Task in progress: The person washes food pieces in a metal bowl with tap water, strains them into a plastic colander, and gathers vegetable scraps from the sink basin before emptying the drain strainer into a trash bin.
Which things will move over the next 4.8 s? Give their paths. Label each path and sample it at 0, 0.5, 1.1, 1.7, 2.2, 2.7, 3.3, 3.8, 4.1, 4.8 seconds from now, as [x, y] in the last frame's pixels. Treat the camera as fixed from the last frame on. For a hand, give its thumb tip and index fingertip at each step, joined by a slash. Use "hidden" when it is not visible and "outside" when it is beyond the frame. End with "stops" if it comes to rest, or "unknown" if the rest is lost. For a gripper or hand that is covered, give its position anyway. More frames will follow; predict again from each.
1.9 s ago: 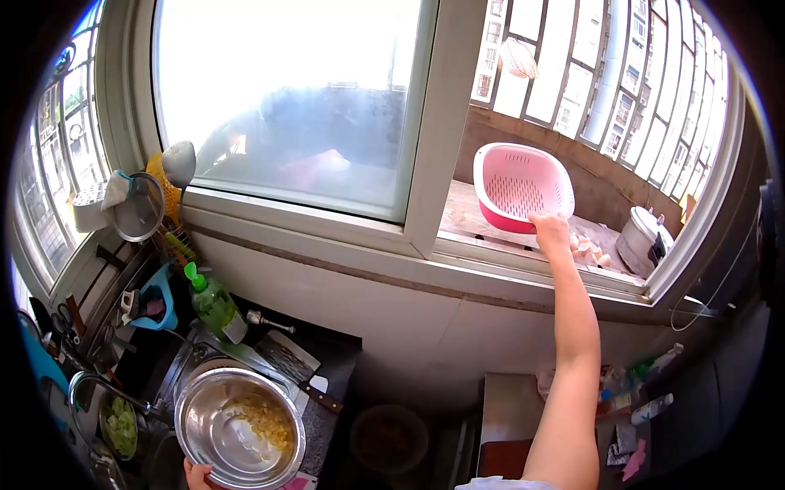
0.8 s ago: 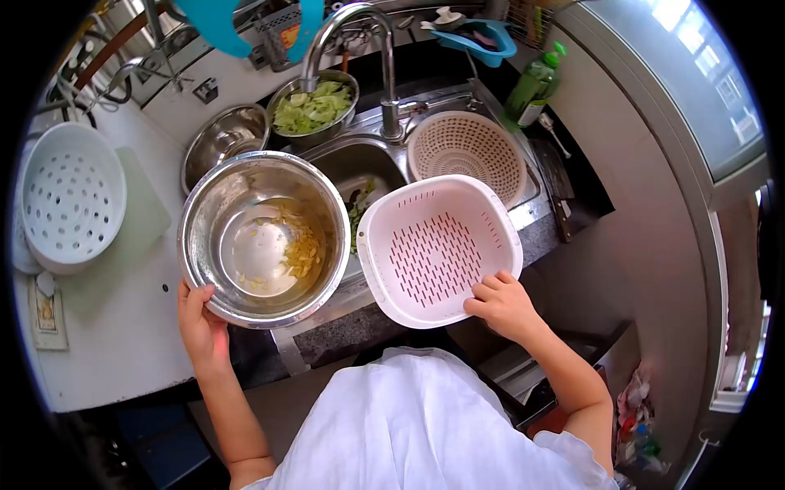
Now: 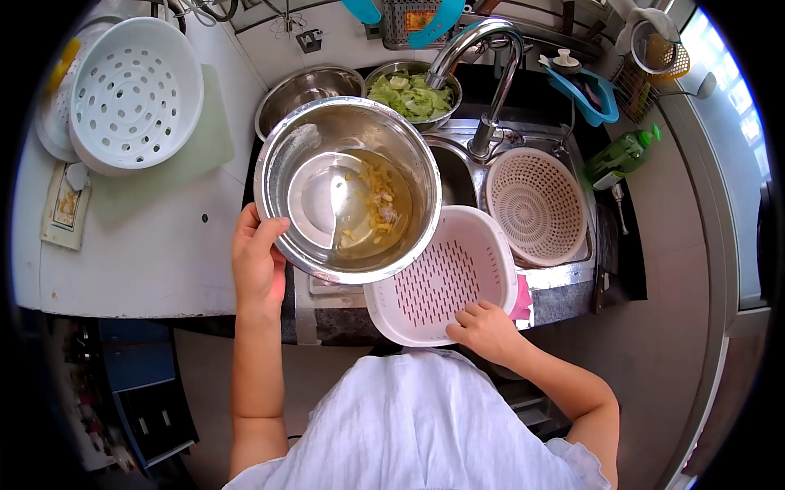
stainless steel bowl: [348, 191] [349, 186] [292, 132] [316, 127] [318, 93] [259, 101] [242, 187] [250, 244] [246, 252] [255, 255]
white square plastic colander: [440, 277] [457, 309] [396, 189] [365, 172] [382, 170] [420, 149] [415, 160] [386, 141] [377, 144] [383, 175]
pink plastic basin: [440, 284] [459, 317] [448, 308] stops
yellow food pieces: [379, 201] [378, 205] [313, 170] [320, 161] [379, 179] [415, 158] [411, 173] [382, 163] [371, 169] [366, 184]
left hand: [282, 219]/[275, 210] [281, 208]/[278, 198] [232, 146]/[231, 141] [295, 139]/[281, 141] [289, 137]/[271, 142] [208, 147]/[194, 157] [206, 228]/[199, 242] [223, 279]/[219, 292] [221, 288]/[217, 301] [228, 292]/[224, 304]
right hand: [457, 338]/[462, 333] [488, 380]/[485, 374] [429, 250]/[418, 245] [387, 223]/[376, 220] [410, 223]/[399, 217] [434, 215]/[425, 210] [440, 224]/[433, 220] [433, 205]/[427, 202] [426, 205]/[418, 202] [433, 228]/[421, 229]

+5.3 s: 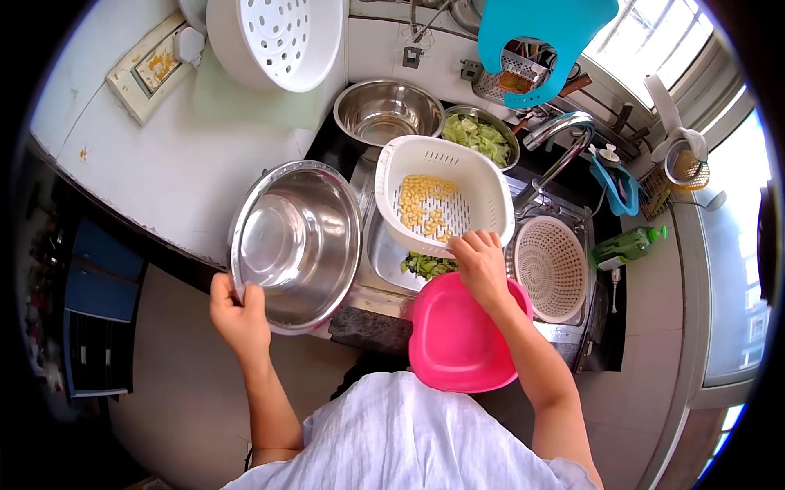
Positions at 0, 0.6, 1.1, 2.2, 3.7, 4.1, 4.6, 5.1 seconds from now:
stainless steel bowl: [296, 246] [261, 276] [265, 267] [365, 218] [463, 211] [410, 149] [392, 106] [387, 121]
white square plastic colander: [443, 197] [412, 196] [424, 201] [528, 351] [697, 424] [688, 439] stops
pink plastic basin: [469, 332] [469, 332] [469, 332] [534, 359] [689, 425] [681, 437] stops
yellow food pieces: [426, 203] [393, 195] [400, 199] [531, 338] hidden hidden hidden hidden
left hand: [248, 283]/[242, 296] [211, 323]/[207, 340] [211, 311]/[206, 329] [305, 226]/[305, 217] [459, 253]/[456, 262] [367, 163]/[361, 165] [369, 105]/[365, 105] [373, 155]/[375, 156]
right hand: [461, 252]/[453, 247] [418, 266]/[408, 260] [442, 273]/[432, 266] [550, 425]/[554, 417] [695, 423]/[702, 415] [611, 349]/[612, 339] [514, 343]/[512, 334] [460, 326]/[459, 316]

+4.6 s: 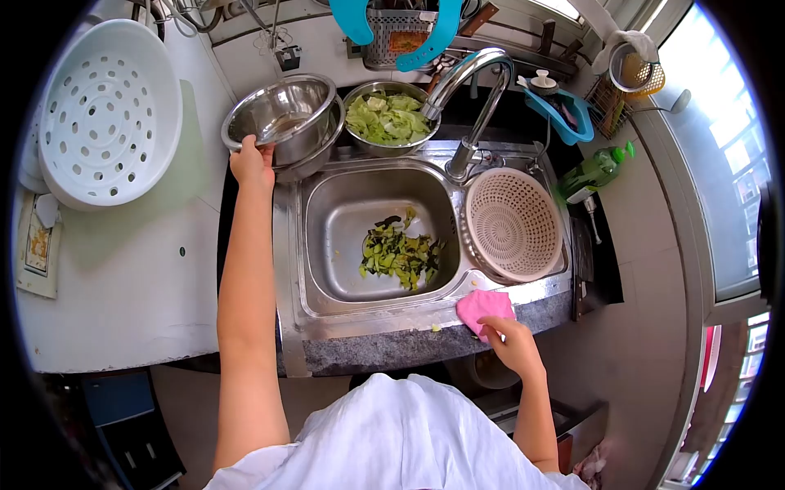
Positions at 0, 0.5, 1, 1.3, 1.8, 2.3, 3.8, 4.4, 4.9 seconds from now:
stainless steel bowl: [282, 120] [284, 137] stops
pink cloth: [485, 311] [485, 311] [485, 311] [485, 311] [508, 306] [513, 317] stops
green vegetable scraps: [401, 251] [401, 251] [401, 251] [401, 251] [401, 251] [401, 251] [414, 294] [483, 260] [553, 361]
left hand: [253, 134]/[251, 134] [274, 187]/[278, 185] [333, 291]/[335, 284] [348, 299]/[351, 293] [350, 295]/[352, 290] [345, 290]/[346, 284] [355, 292]/[355, 288] [357, 294]/[361, 293] [357, 295]/[360, 295]
right hand: [490, 330]/[485, 321] [431, 323]/[426, 314] [469, 277]/[464, 272] [472, 287]/[465, 274] [510, 319]/[511, 302] [432, 272]/[427, 260] [405, 295]/[396, 294] [484, 246]/[482, 231] [556, 357]/[565, 355]

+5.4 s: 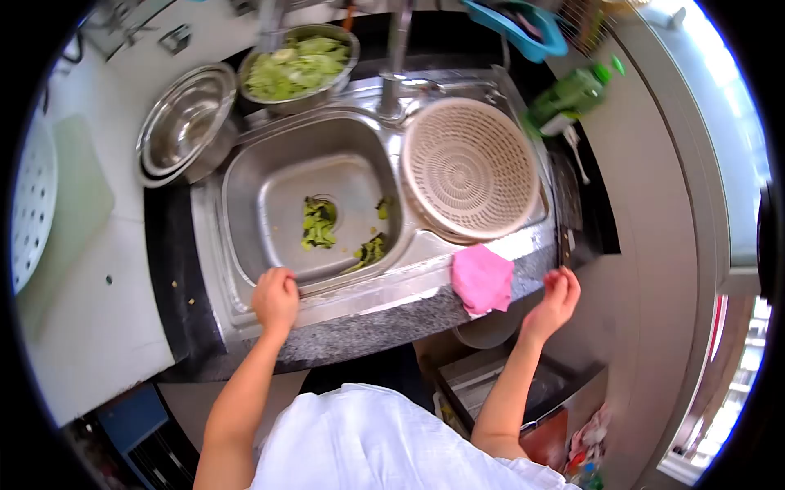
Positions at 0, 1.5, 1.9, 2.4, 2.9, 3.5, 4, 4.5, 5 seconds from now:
small clump of green vegetable scraps: [369, 251] [333, 268] [452, 248] hidden hidden hidden hidden hidden hidden
clump of green vegetable scraps: [318, 225] [318, 225] [318, 225] [318, 225] [318, 225] [318, 225] [317, 233] [334, 248] [339, 257]
right hand: [555, 279]/[554, 270] [339, 279]/[335, 269] [448, 237]/[447, 235] [538, 311]/[546, 309] [373, 209]/[373, 204] [348, 266]/[354, 264] [309, 219]/[305, 205] [331, 255]/[325, 244] [326, 253]/[327, 245]

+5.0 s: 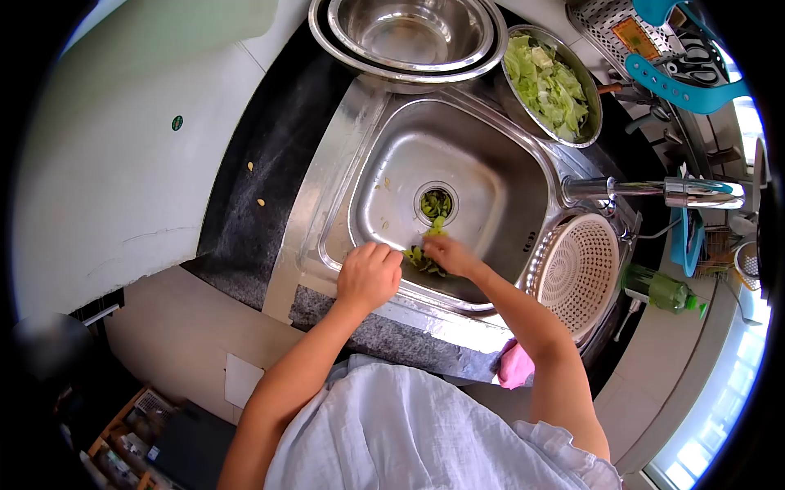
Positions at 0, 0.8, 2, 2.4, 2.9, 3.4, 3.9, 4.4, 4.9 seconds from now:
clump of green vegetable scraps: [427, 255] [452, 280] hidden hidden hidden hidden hidden hidden hidden
right hand: [426, 250]/[425, 237] [436, 298]/[440, 285] [561, 407]/[562, 396] [445, 256]/[451, 249] [454, 303]/[452, 293] [524, 398]/[535, 398] [490, 261]/[489, 250] [440, 225]/[436, 221] [440, 224]/[436, 221]

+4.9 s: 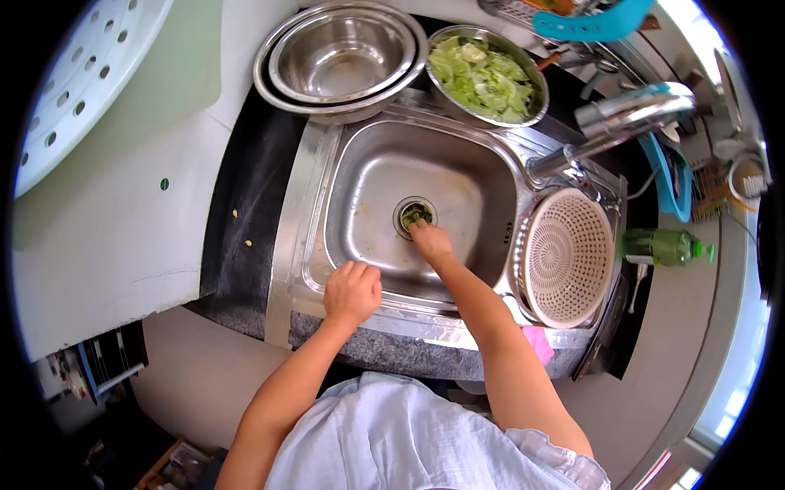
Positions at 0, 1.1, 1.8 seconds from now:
metal drain strainer: [416, 217] [488, 365] [478, 377]
left hand: [374, 279]/[373, 281] [356, 265]/[358, 271] [376, 285]/[380, 288]
right hand: [420, 236]/[417, 234] [486, 375]/[489, 372] [478, 386]/[477, 383]

